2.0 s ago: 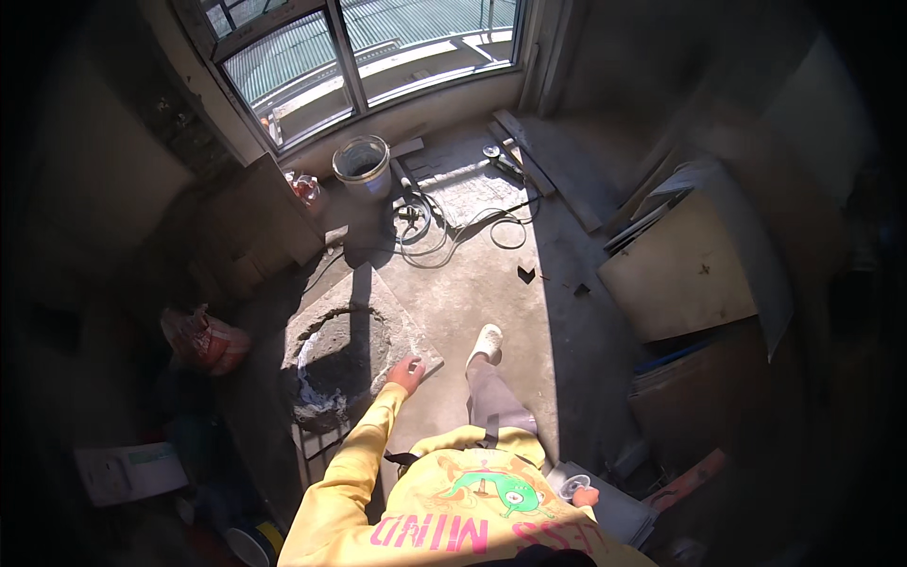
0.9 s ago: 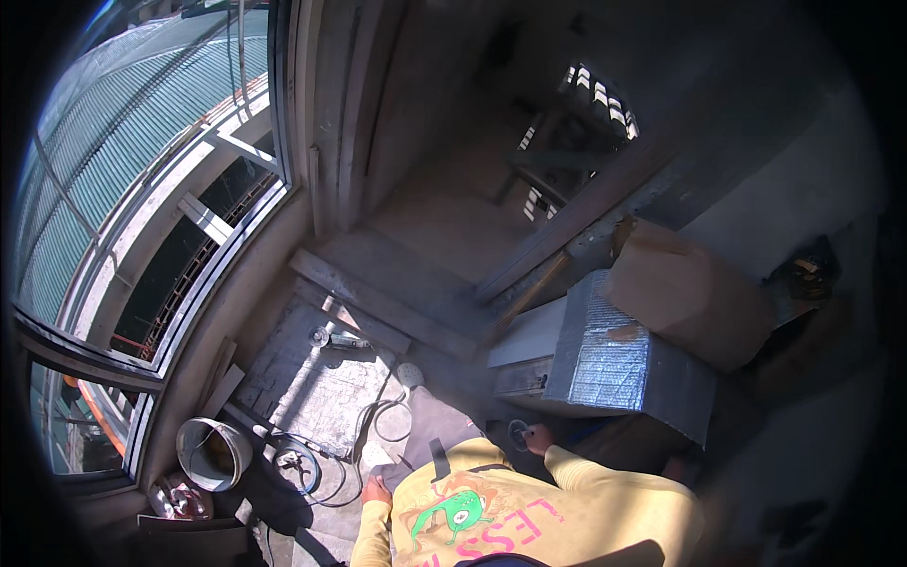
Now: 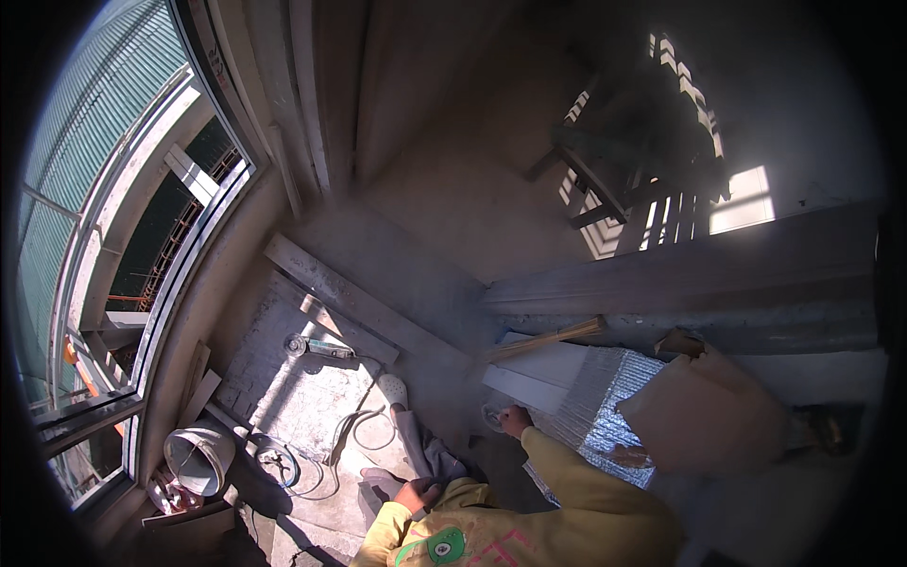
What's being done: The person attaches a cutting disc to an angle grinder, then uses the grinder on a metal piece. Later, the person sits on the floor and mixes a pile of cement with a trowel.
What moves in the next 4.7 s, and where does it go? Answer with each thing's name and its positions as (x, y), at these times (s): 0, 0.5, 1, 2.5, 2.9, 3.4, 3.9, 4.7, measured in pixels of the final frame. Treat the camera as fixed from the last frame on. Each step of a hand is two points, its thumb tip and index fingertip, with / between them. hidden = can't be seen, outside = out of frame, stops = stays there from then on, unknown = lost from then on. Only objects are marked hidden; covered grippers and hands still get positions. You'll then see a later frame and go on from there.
dark metal cutting disc: (495, 415) (458, 378) (495, 461) hidden (468, 430) (447, 369) (364, 315) (352, 303)
left hand: (438, 487)/(439, 481) (397, 453)/(390, 451) (340, 462)/(337, 463) (321, 454)/(323, 452) (420, 489)/(404, 482) (457, 508)/(450, 510) (365, 406)/(364, 404) (263, 447)/(258, 454)
right hand: (495, 414)/(501, 415) (463, 379)/(467, 380) (490, 464)/(488, 463) (444, 523)/(444, 526) (471, 432)/(474, 430) (450, 366)/(458, 362) (378, 314)/(378, 315) (329, 354)/(318, 334)

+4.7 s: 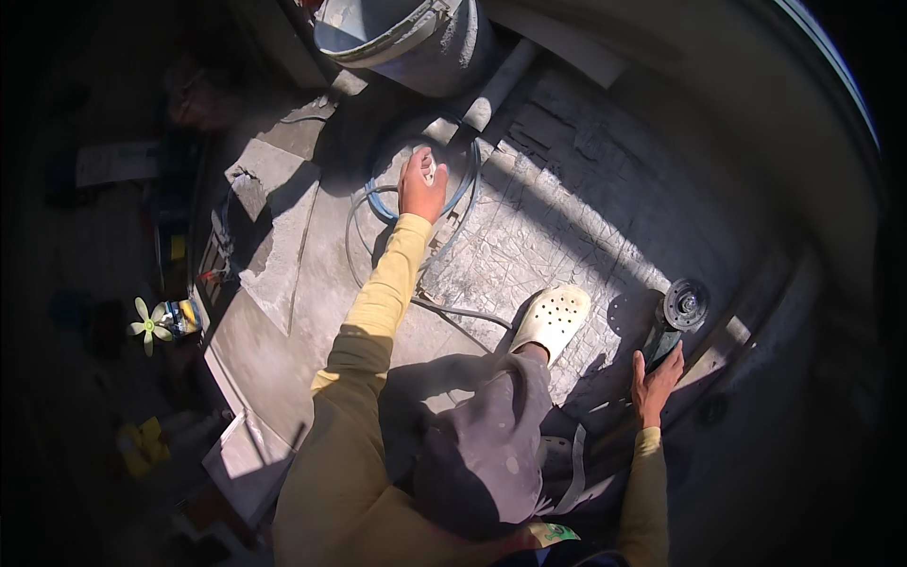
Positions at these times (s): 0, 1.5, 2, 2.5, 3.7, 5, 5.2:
gray serrated cutting disc: (686, 303) (686, 303) (667, 295) (640, 283) (646, 302) (716, 370) (719, 426)
teal angle grinder: (662, 343) (662, 343) (652, 333) (604, 322) (596, 343) (632, 414) (626, 455)
white power strip with blue cable: (425, 166) (478, 195) (481, 182) stops
left hand: (449, 171)/(429, 155) (424, 242)/(420, 241) (602, 304)/(604, 276) (623, 312)/(622, 268) (628, 332)/(630, 288) (675, 408)/(702, 347) (667, 453)/(712, 403)
right hand: (643, 355)/(683, 341) (509, 218)/(502, 188) (635, 336)/(675, 330) (593, 330)/(621, 317) (676, 299)/(677, 309) (748, 395)/(730, 369) (740, 456)/(732, 433)

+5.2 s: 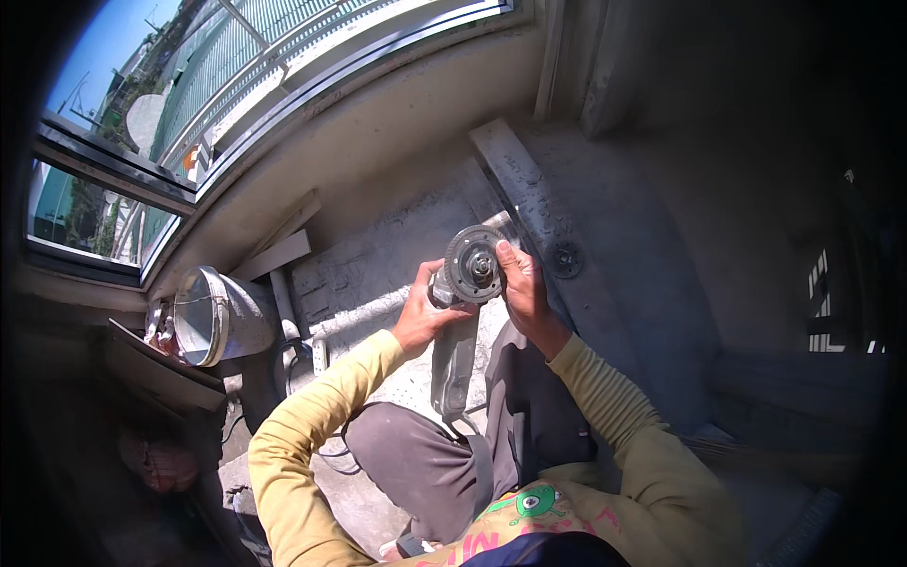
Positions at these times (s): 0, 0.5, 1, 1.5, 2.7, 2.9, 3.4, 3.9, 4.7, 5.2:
gray serrated cutting disc: (478, 264) (529, 313) (485, 324) (493, 351) (489, 349) (493, 347) (482, 343) (484, 341) (489, 328) (487, 329)
teal angle grinder: (455, 347) (504, 386) (488, 396) (495, 409) (470, 405) (477, 404) (469, 397) stops
left hand: (473, 314)/(452, 269) (521, 355)/(507, 302) (475, 373)/(478, 316) (487, 388)/(492, 342) (480, 316)/(476, 318) (483, 315)/(490, 314) (467, 314)/(475, 315) (454, 322)/(470, 325) (460, 304)/(495, 306) (458, 307)/(494, 308)
right hand: (502, 244)/(477, 253) (557, 297)/(534, 301) (525, 300)/(509, 316) (525, 331)/(522, 351) (512, 328)/(496, 336) (518, 321)/(500, 331) (501, 316)/(492, 335) (474, 299)/(490, 319) (493, 352)/(492, 334) (487, 358)/(478, 335)

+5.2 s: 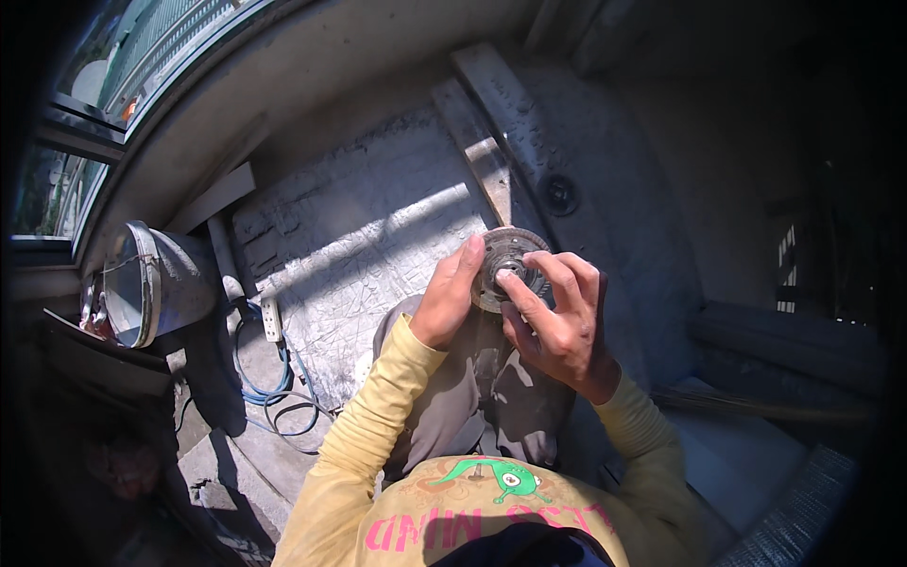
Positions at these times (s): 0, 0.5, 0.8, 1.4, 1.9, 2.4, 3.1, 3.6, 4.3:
left hand: (473, 236)/(513, 239) (470, 240)/(512, 245) (468, 242)/(508, 245) (462, 240)/(504, 247) (456, 235)/(501, 242) (472, 242)/(507, 244) (468, 241)/(508, 250) (469, 240)/(500, 229) (453, 235)/(492, 228)
right hand: (514, 304)/(509, 271) (509, 294)/(513, 266) (509, 302)/(511, 272) (502, 314)/(502, 282) (509, 306)/(505, 271) (508, 301)/(506, 265) (508, 305)/(512, 271) (509, 305)/(498, 270) (547, 279)/(540, 290)

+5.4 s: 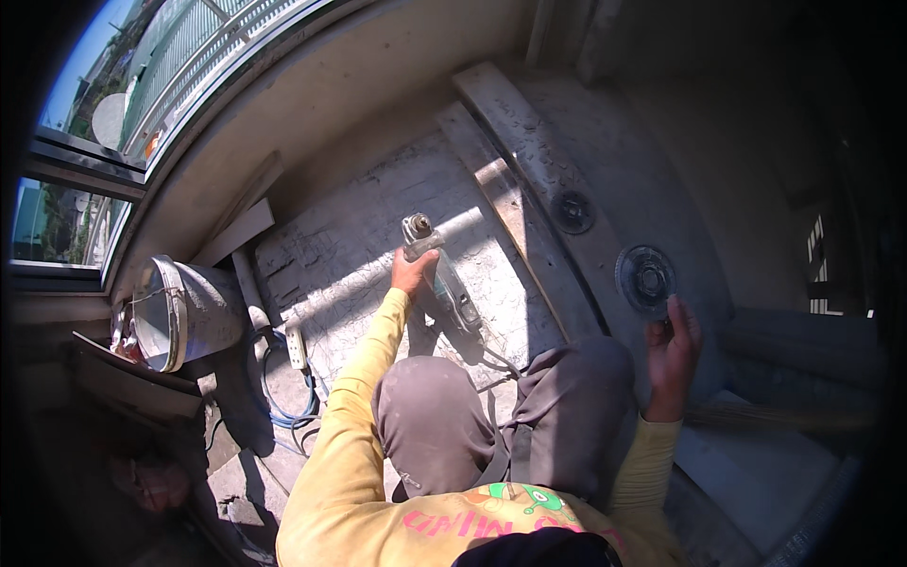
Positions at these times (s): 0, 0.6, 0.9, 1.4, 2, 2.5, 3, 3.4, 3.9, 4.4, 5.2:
gray serrated cutting disc: (646, 279) (523, 176) (564, 163) (619, 171) (603, 175) (605, 161) (609, 166) (595, 172) stops
teal angle grinder: (446, 281) (430, 300) (445, 319) stops
left hand: (434, 252)/(421, 245) (408, 230)/(378, 209) (538, 162)/(551, 176) (612, 231)/(623, 183) (600, 223)/(609, 165) (601, 224)/(609, 164) (598, 222)/(612, 171) (590, 180)/(595, 196) (592, 184)/(591, 203) stops
right hand: (674, 297)/(670, 308) (563, 191)/(555, 202) (581, 176)/(566, 183) (614, 177)/(596, 176) (606, 171)/(585, 167) (603, 170)/(584, 166) (603, 170)/(584, 169) (598, 171)/(584, 177) (592, 170)/(577, 177) stops

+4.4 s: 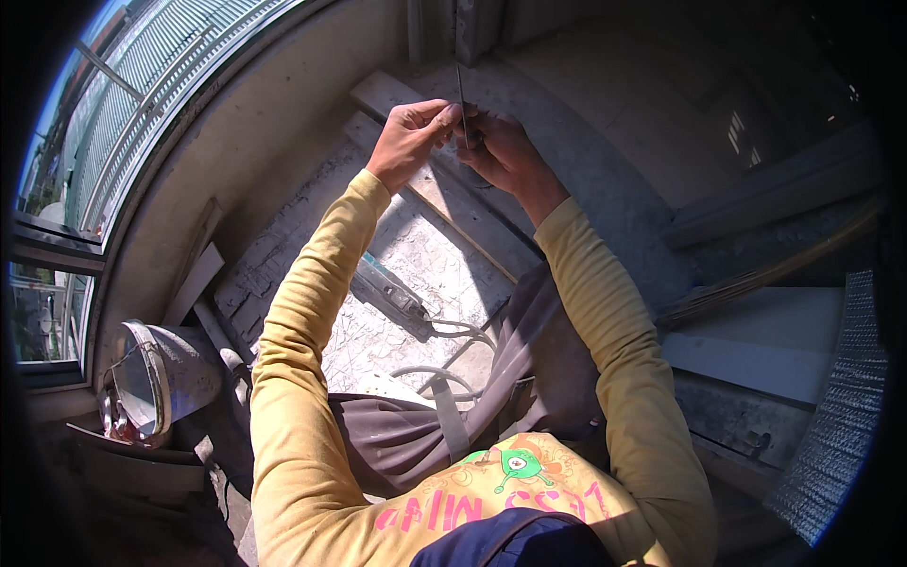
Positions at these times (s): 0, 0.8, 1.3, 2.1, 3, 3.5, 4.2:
dark metal cutting disc: (481, 173) (481, 173) (481, 173) (481, 173) (479, 170) (505, 155) (495, 110)
gray serrated cutting disc: (462, 105) (462, 105) (461, 105) (450, 107) (425, 179) (452, 171) (481, 146)
left hand: (456, 108)/(469, 123) (457, 107)/(466, 125) (457, 108)/(469, 121) (433, 94)/(460, 113) (439, 194)/(421, 189) (463, 175)/(450, 158) (491, 126)/(491, 104)
right hand: (463, 107)/(453, 115) (463, 107)/(453, 115) (461, 109)/(451, 115) (469, 106)/(457, 113) (485, 181)/(496, 153) (505, 155)/(515, 157) (506, 117)/(516, 116)

